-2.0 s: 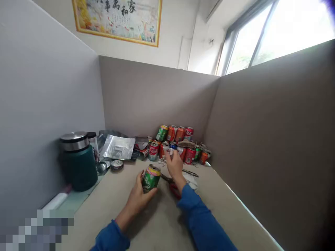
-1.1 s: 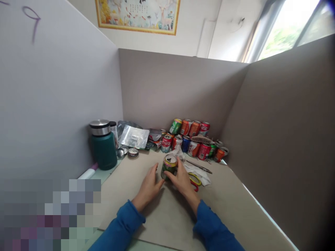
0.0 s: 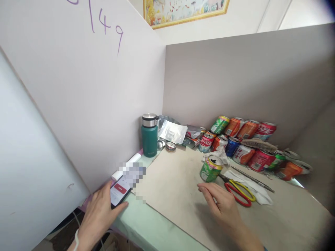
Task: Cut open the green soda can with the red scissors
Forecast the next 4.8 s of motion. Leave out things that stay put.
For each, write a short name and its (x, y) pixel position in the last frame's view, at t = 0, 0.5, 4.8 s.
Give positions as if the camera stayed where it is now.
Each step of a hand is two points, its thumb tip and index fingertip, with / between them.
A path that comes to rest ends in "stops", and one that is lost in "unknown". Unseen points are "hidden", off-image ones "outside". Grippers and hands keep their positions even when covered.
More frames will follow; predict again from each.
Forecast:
black smartphone: (126, 185) (126, 190) outside
left hand: (121, 197)/(112, 181) (126, 199)/(109, 180) (223, 226)/(212, 216)
right hand: (204, 189)/(198, 189) (191, 198)/(186, 204) (316, 248)/outside

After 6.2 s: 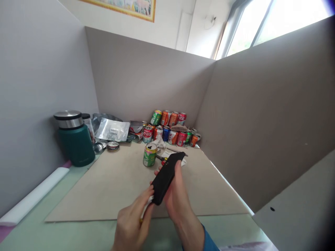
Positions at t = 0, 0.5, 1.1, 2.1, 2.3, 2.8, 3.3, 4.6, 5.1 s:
black smartphone: (167, 177) (161, 181) (163, 180) (164, 180) (164, 180) (151, 184) (131, 194) (57, 206) (56, 202)
white charging cable: (149, 202) (136, 202) (147, 200) (145, 207) (145, 207) (134, 221) (122, 236) hidden hidden
left hand: (149, 203)/(151, 192) (140, 198)/(144, 206) (146, 206)/(148, 204) (150, 208)/(147, 227) (151, 208)/(148, 227) unknown
right hand: (179, 161)/(164, 164) (170, 168)/(156, 167) (172, 168)/(161, 168) (168, 168)/(156, 168) (166, 169)/(154, 169) (161, 171)/(141, 175) (148, 174)/(120, 184) (125, 197)/(119, 200) unknown

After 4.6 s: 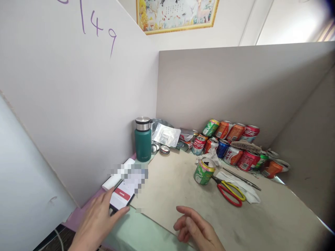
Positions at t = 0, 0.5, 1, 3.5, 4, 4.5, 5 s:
green soda can: (204, 172) (204, 172) (204, 172) hidden (192, 165) (188, 162) (189, 160)
scissors with red and yellow handles: (229, 191) (229, 191) (229, 191) (229, 191) (229, 191) (228, 186) (242, 191)
left hand: (123, 202)/(113, 188) (124, 197)/(113, 185) (186, 210)/(185, 196) (196, 169)/(195, 167) (188, 159)/(192, 160) (184, 159)/(191, 162) (185, 159)/(193, 162)

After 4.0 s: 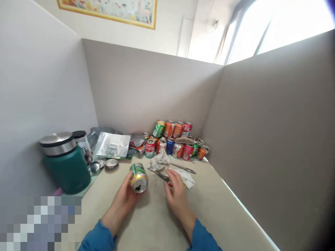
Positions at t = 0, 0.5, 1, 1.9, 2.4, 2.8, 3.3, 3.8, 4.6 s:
green soda can: (139, 178) (135, 176) (136, 174) (142, 178) (151, 185) (144, 179) (136, 174) (135, 172) (129, 172)
scissors with red and yellow handles: (167, 179) (172, 186) (181, 187) stops
white tissue: (186, 178) (186, 178) (186, 178) (162, 179) (159, 166) (155, 175) (147, 175) (149, 187) (158, 165)
left hand: (135, 173)/(140, 170) (131, 173)/(140, 173) (132, 173)/(141, 173) (140, 176)/(146, 176) (150, 191)/(148, 172) (139, 178)/(141, 172) (133, 173)/(141, 168) (137, 174)/(134, 167) (124, 169)/(131, 165)
right hand: (167, 183)/(164, 173) (178, 188)/(175, 186) (188, 176)/(186, 174) (169, 177)/(164, 170) (163, 167)/(159, 161) (154, 178)/(149, 172) (152, 182)/(151, 170) (148, 187)/(144, 182) (163, 166)/(158, 163)

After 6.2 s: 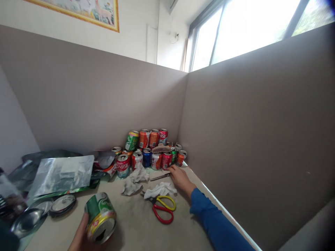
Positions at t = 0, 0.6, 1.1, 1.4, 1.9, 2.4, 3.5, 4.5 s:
green soda can: (100, 218) (97, 218) (119, 216) (108, 223) (109, 222) (113, 216) (113, 224) (131, 179)
left hand: (97, 214)/(101, 204) (89, 216)/(101, 206) (110, 219)/(103, 202) (102, 216)/(106, 209) (104, 220)/(105, 208) (107, 223)/(95, 202) (102, 219)/(111, 206) (99, 215)/(103, 206)
right hand: (172, 174)/(167, 172) (122, 233)/(119, 213) (132, 205)/(128, 204) (118, 224)/(115, 231) (125, 219)/(120, 212) (120, 233)/(127, 203) (127, 211)/(118, 212) (129, 185)/(135, 170)

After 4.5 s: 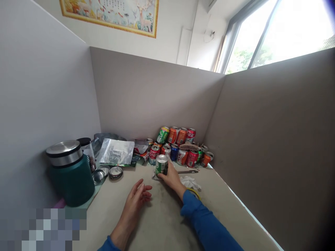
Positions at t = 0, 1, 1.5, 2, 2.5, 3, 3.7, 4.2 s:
green soda can: (162, 166) (154, 188) (153, 192) (149, 192) (147, 189) (147, 189) (147, 189) (140, 186)
scissors with red and yellow handles: (193, 193) (193, 193) (193, 193) (193, 193) (193, 193) (193, 193) (193, 193) (184, 197)
white tissue: (191, 183) (191, 183) (191, 183) (191, 183) (180, 182) (184, 182) (184, 180) (190, 181)
left hand: (145, 184)/(143, 181) (148, 188)/(158, 191) (149, 189)/(156, 186) (147, 186)/(150, 186) (146, 185)/(148, 184) (145, 186)/(147, 184) (145, 185)/(148, 184) (137, 183)/(145, 184)
right hand: (161, 170)/(166, 160) (160, 193)/(154, 184) (161, 194)/(156, 183) (168, 186)/(162, 189) (186, 183)/(183, 181) (189, 185)/(187, 188) (187, 182)/(185, 181) (187, 201)/(179, 196)

